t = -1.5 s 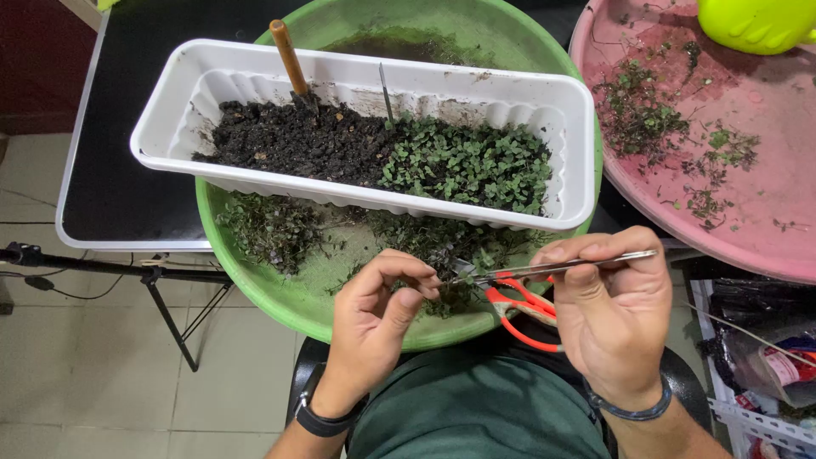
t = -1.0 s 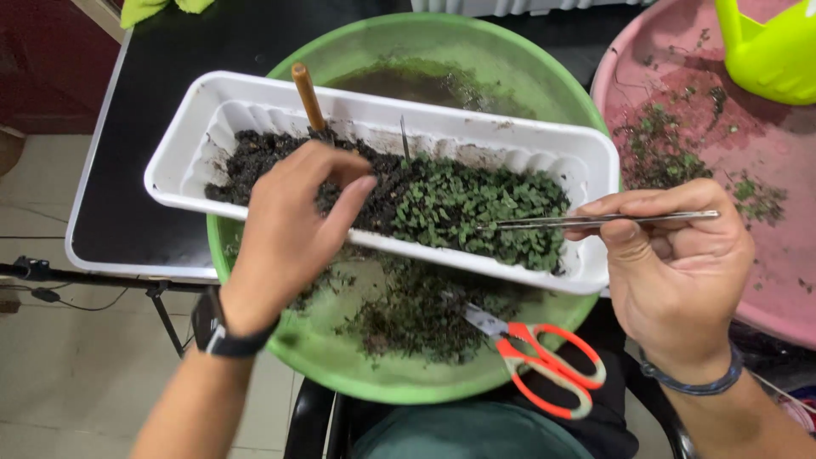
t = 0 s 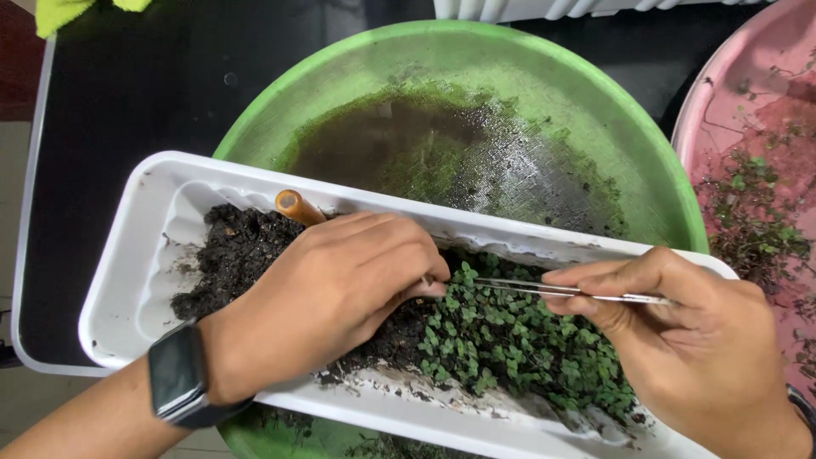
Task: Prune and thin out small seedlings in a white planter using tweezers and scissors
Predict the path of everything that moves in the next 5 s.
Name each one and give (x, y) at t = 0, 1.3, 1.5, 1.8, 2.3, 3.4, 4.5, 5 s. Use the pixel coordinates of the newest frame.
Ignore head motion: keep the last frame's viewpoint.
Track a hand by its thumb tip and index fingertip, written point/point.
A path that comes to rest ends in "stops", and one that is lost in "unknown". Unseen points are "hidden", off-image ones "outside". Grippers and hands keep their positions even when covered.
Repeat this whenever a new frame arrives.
metal tweezers: (567, 292) (522, 276) (528, 281) (538, 279) (521, 277) (560, 347) (562, 337) (530, 326)
thin metal spatula: (426, 282) (354, 281) (352, 279) (348, 278) (345, 281) (357, 303) (347, 266) (350, 270)
small seedling with a thin root: (465, 275) (423, 237) (417, 237) (417, 237) (417, 237) (422, 304) (431, 268) (420, 277)
left hand: (445, 280)/(437, 278) (373, 288)/(371, 280) (368, 282)/(368, 279) (365, 283)/(364, 280) (369, 289)/(371, 276) (404, 311)/(413, 310) (393, 273)/(393, 279) (394, 276)/(399, 282)
right hand: (578, 297)/(603, 312) (528, 278)/(527, 291) (540, 284)/(549, 295) (560, 277)/(553, 275) (530, 275)/(522, 289) (667, 363)/(604, 333) (600, 353)/(559, 341) (542, 343)/(523, 317)

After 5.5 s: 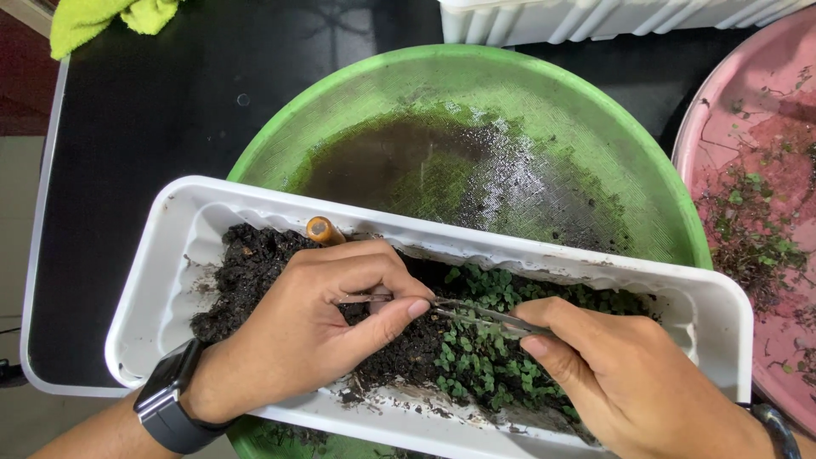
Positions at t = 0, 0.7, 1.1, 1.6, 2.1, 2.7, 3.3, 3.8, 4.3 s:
metal tweezers: (529, 329) (533, 331) (561, 292) (577, 295) (545, 305) (530, 304) (516, 306) (503, 299) (518, 301)
thin metal spatula: (377, 298) (380, 315) (365, 299) (379, 302) (374, 272) (376, 284) stops
small seedling with a thin root: (446, 305) (452, 315) (447, 284) (465, 286) (450, 276) (443, 279) (450, 279) stops
left hand: (425, 302)/(423, 307) (433, 319)/(424, 322) (418, 301)/(413, 305) (429, 313)/(430, 303) (390, 276)/(407, 267) (391, 283)/(409, 271) stops
right hand: (533, 347)/(520, 317) (533, 348)/(520, 322) (571, 316)/(564, 285) (566, 305)/(572, 298) (512, 312)/(518, 306) (501, 307)/(506, 305) (491, 310)/(491, 304) (480, 304)/(480, 295) (495, 306)/(494, 293)

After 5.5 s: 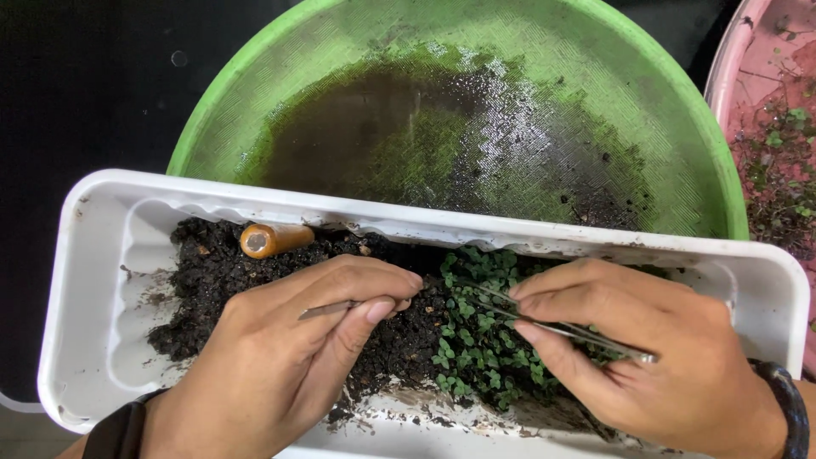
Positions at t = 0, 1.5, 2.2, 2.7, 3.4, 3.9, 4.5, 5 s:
metal tweezers: (564, 328) (547, 304) (558, 290) (559, 287) (560, 293) (555, 295) (547, 299) (634, 334)
thin metal spatula: (357, 303) (343, 296) (356, 304) (386, 333) (440, 346) (448, 333) (465, 320) (481, 382)
left hand: (381, 312)/(412, 290) (363, 300)/(396, 287) (379, 309)/(407, 304) (395, 323)/(417, 321) (431, 331)/(439, 347) (409, 328)/(458, 340) (470, 338)/(482, 284) outside
right hand: (523, 329)/(528, 316) (512, 316)/(512, 301) (536, 300)/(530, 281) (538, 297)/(532, 278) (537, 304)/(532, 289) (537, 308)/(533, 293) (529, 315)/(526, 296) (591, 348)/(604, 320)

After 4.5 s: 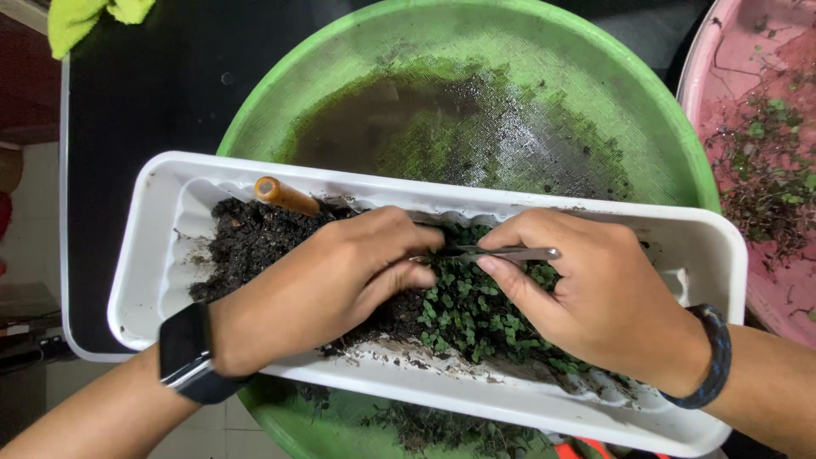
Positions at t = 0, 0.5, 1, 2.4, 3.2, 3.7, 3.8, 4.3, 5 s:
metal tweezers: (501, 254) (550, 265) (770, 410) (712, 412) (710, 420) (718, 428) (725, 435) outside outside
thin metal spatula: (422, 259) (428, 295) stops
left hand: (432, 280)/(447, 241) (299, 416)/(319, 401) (397, 403)/(402, 389) (434, 430)/(442, 399) outside outside outside outside outside/(461, 453)
right hand: (484, 266)/(485, 253) (514, 275)/(529, 257) (752, 405)/(772, 388) (733, 411)/(730, 412) (729, 419)/(722, 418) (735, 432)/(731, 426) (745, 442)/(740, 433) outside outside

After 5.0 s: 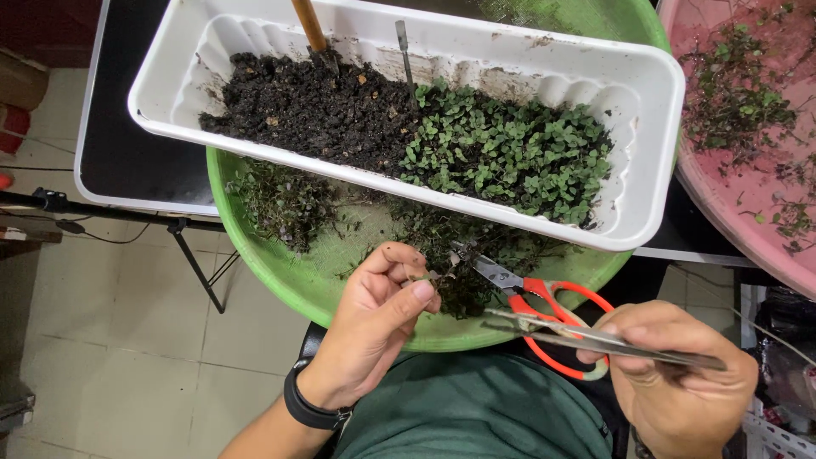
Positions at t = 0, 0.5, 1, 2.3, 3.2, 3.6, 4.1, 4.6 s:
metal tweezers: (604, 342) (609, 310) (587, 310) (612, 291) (699, 310) (598, 263) (619, 239) (640, 262)
seedling with a broad green leaf: (425, 279) (445, 290) (460, 302) (487, 296) hidden hidden (510, 267) (528, 278)
left hand: (428, 288)/(418, 266) (447, 301)/(432, 286) (462, 313)/(447, 297) (484, 337)/(483, 275) (467, 300)/(462, 308) (500, 333)/(490, 332) (471, 319)/(463, 260) (505, 326)/(503, 310)
right hand: (621, 365)/(630, 337) (642, 326)/(646, 313) (619, 319)/(629, 306) (655, 297)/(651, 289) (725, 317)/(724, 295) (605, 263)/(593, 254) (642, 228)/(636, 219) (680, 261)/(660, 250)

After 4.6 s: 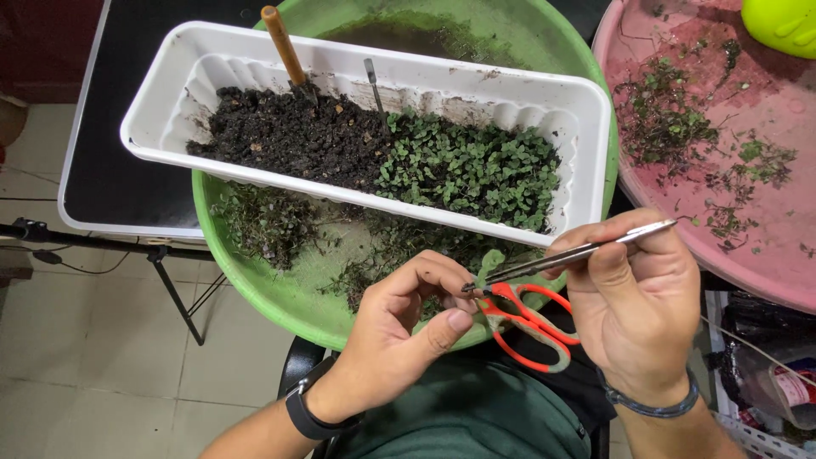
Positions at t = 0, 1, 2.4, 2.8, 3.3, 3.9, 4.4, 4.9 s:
metal tweezers: (579, 252) (587, 271) (588, 156) (500, 99) (458, 101) (443, 110) (424, 119) (414, 124)
thin metal spatula: (376, 93) (376, 93) (376, 93) (372, 83) (366, 69) (359, 53) (352, 38) (357, 45)
seedling with a broad green leaf: (486, 270) (495, 292) (483, 176) (423, 121) (399, 106) (391, 111) (391, 122) (392, 124)
left hand: (466, 311)/(466, 299) (468, 309)/(463, 312) (374, 229)/(382, 234) (369, 119)/(382, 63) (386, 126)/(392, 109) (370, 58)/(371, 58) (356, 38)/(365, 54) (364, 45)/(368, 60)
right hand: (607, 248)/(595, 242) (618, 270)/(615, 260) (591, 153)/(597, 147) (487, 103)/(498, 98) (449, 103)/(449, 110) (431, 120)/(434, 112) (418, 123)/(418, 128) (417, 124)/(411, 131)

